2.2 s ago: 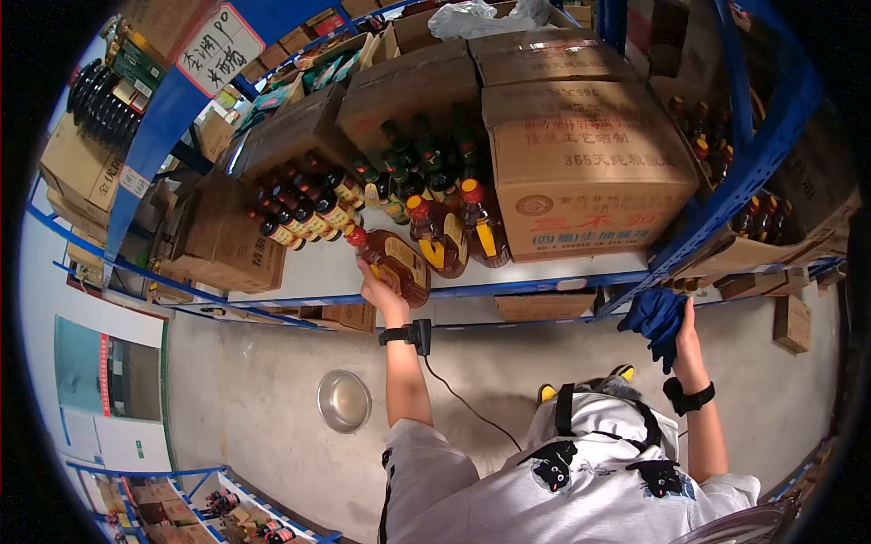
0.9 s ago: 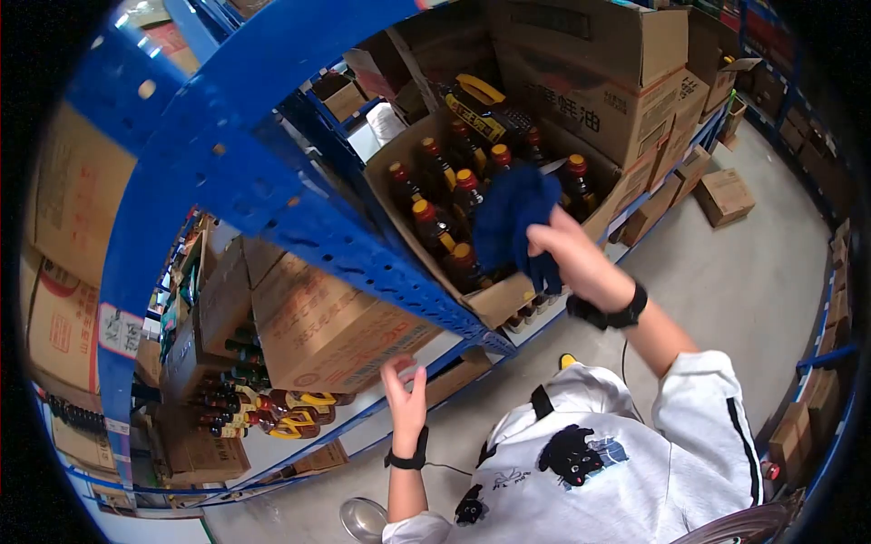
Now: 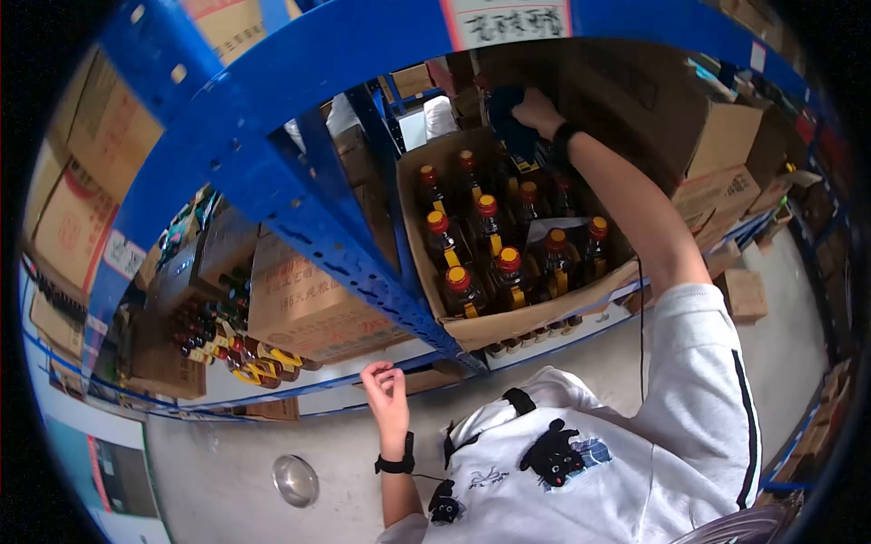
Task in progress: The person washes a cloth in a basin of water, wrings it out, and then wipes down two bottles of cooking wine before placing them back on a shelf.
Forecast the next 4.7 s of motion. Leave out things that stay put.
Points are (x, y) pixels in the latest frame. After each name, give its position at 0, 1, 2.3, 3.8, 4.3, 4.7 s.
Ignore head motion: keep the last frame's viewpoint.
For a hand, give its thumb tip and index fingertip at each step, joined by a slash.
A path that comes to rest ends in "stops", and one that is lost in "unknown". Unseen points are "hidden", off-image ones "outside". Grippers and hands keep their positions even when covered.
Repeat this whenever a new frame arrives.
blue cloth: (509, 120) (368, 510) (289, 491) (306, 509) (308, 492) (302, 510)
cooking wine bottle with yellow handle: (517, 152) (330, 493) (296, 456) (304, 496) (289, 497) (293, 497)
left hand: (402, 372)/(387, 363) (374, 521)/(385, 457) (336, 477)/(309, 454) (269, 502)/(302, 463) (265, 513)/(294, 468) (264, 513)/(291, 465)
right hand: (514, 110)/(520, 98) (364, 509)/(365, 471) (323, 515)/(273, 486) (326, 519)/(304, 513) (318, 499)/(295, 481) (332, 538)/(308, 530)

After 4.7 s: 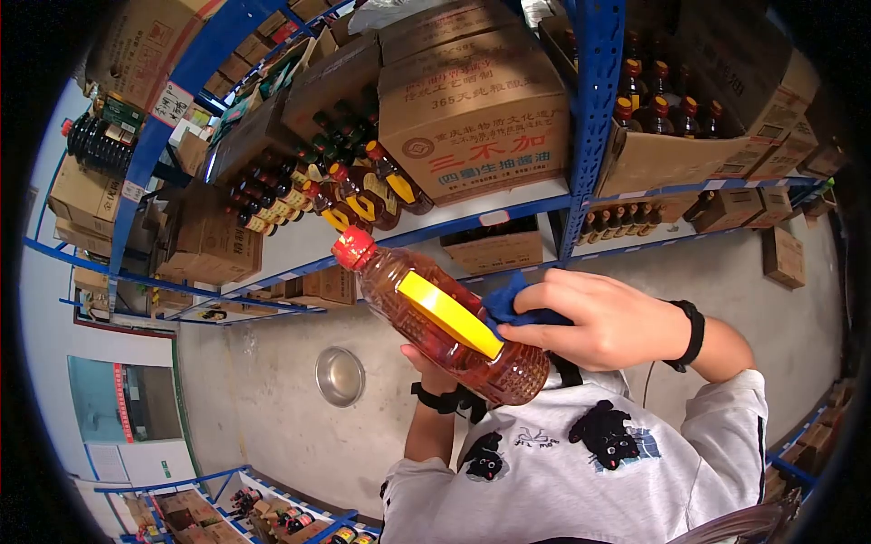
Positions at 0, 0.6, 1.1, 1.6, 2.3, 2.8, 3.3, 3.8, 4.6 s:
blue cloth: (514, 303) (440, 287) (471, 278) (462, 293) (542, 284) (497, 282) (508, 285) (567, 222) (542, 335)
cooking wine bottle with yellow handle: (446, 322) (478, 341) (484, 336) (481, 323) (502, 331) (488, 298) (492, 322) (516, 311) (562, 343)
left hand: (391, 357)/(440, 280) (448, 333)/(469, 272) (471, 355)/(459, 292) (500, 341)/(464, 284) (498, 379)/(477, 307) (515, 333)/(474, 287) (532, 329)/(474, 290) (535, 341)/(484, 294) (544, 371)/(530, 310)
right hand: (555, 345)/(524, 336) (496, 313)/(451, 291) (511, 304)/(473, 277) (503, 343)/(466, 325) (535, 268)/(506, 262) (527, 340)/(491, 331) (502, 289)/(526, 264) (558, 154)/(519, 186) (548, 314)/(533, 339)

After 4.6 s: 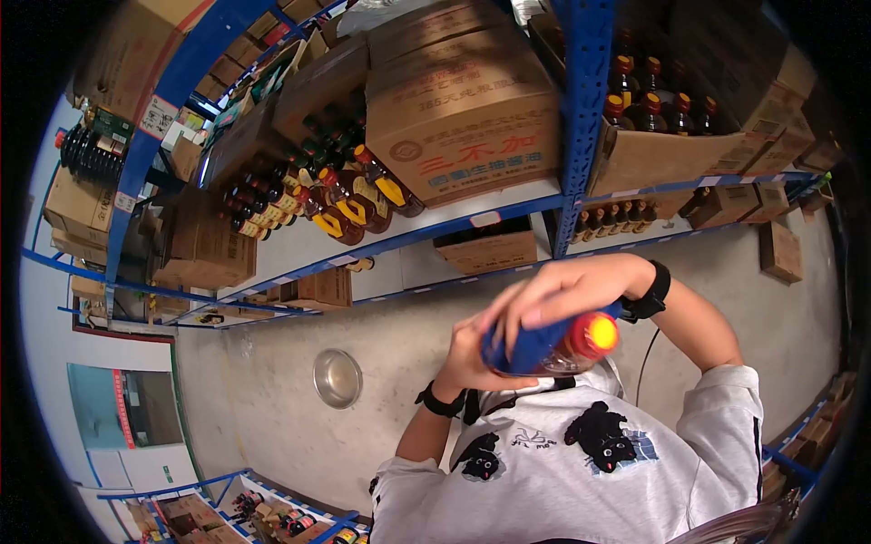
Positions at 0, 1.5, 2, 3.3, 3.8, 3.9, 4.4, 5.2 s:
blue cloth: (528, 343) (586, 230) (549, 234) (591, 241) (593, 244) (596, 241) (546, 247) (578, 250)
cooking wine bottle with yellow handle: (551, 348) (486, 261) (511, 338) (529, 291) (533, 266) (533, 263) (541, 253) (506, 264)
left hand: (533, 376)/(519, 315) (498, 331)/(463, 274) (440, 286)/(506, 256) (556, 332)/(496, 242) (529, 294)/(497, 248) (506, 281)/(499, 251) (512, 290)/(526, 270) (467, 301)/(503, 303)
right hand: (532, 322)/(519, 347) (587, 275)/(553, 242) (566, 254)/(534, 245) (597, 254)/(566, 248) (598, 244)/(567, 244) (596, 248)/(571, 242) (534, 316)/(549, 243) (586, 247)/(550, 247)

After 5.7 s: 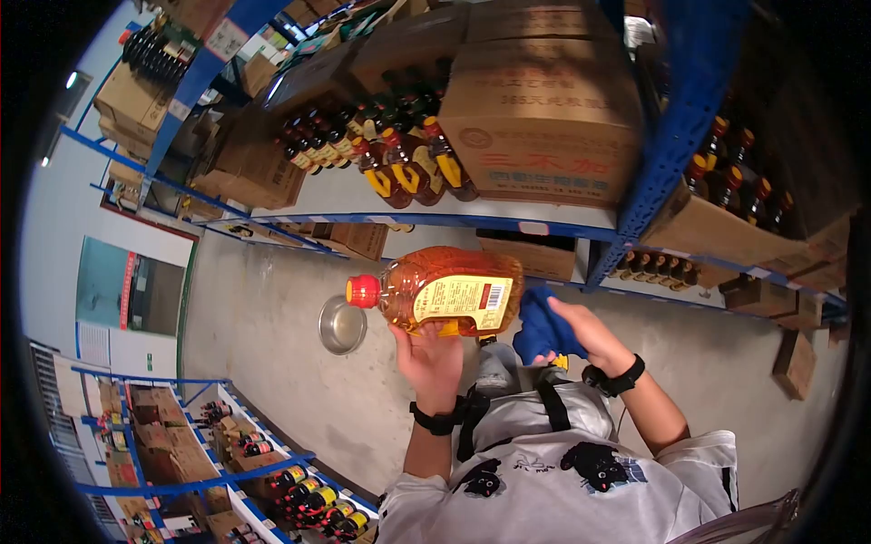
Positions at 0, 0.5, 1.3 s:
blue cloth: (544, 326) (517, 271) (490, 249)
cooking wine bottle with yellow handle: (444, 292) (354, 255) (347, 184)
left hand: (392, 325)/(415, 303) (330, 271)/(340, 268) (334, 190)/(340, 188)
right hand: (558, 293)/(533, 318) (535, 247)/(511, 263) (507, 233)/(494, 241)

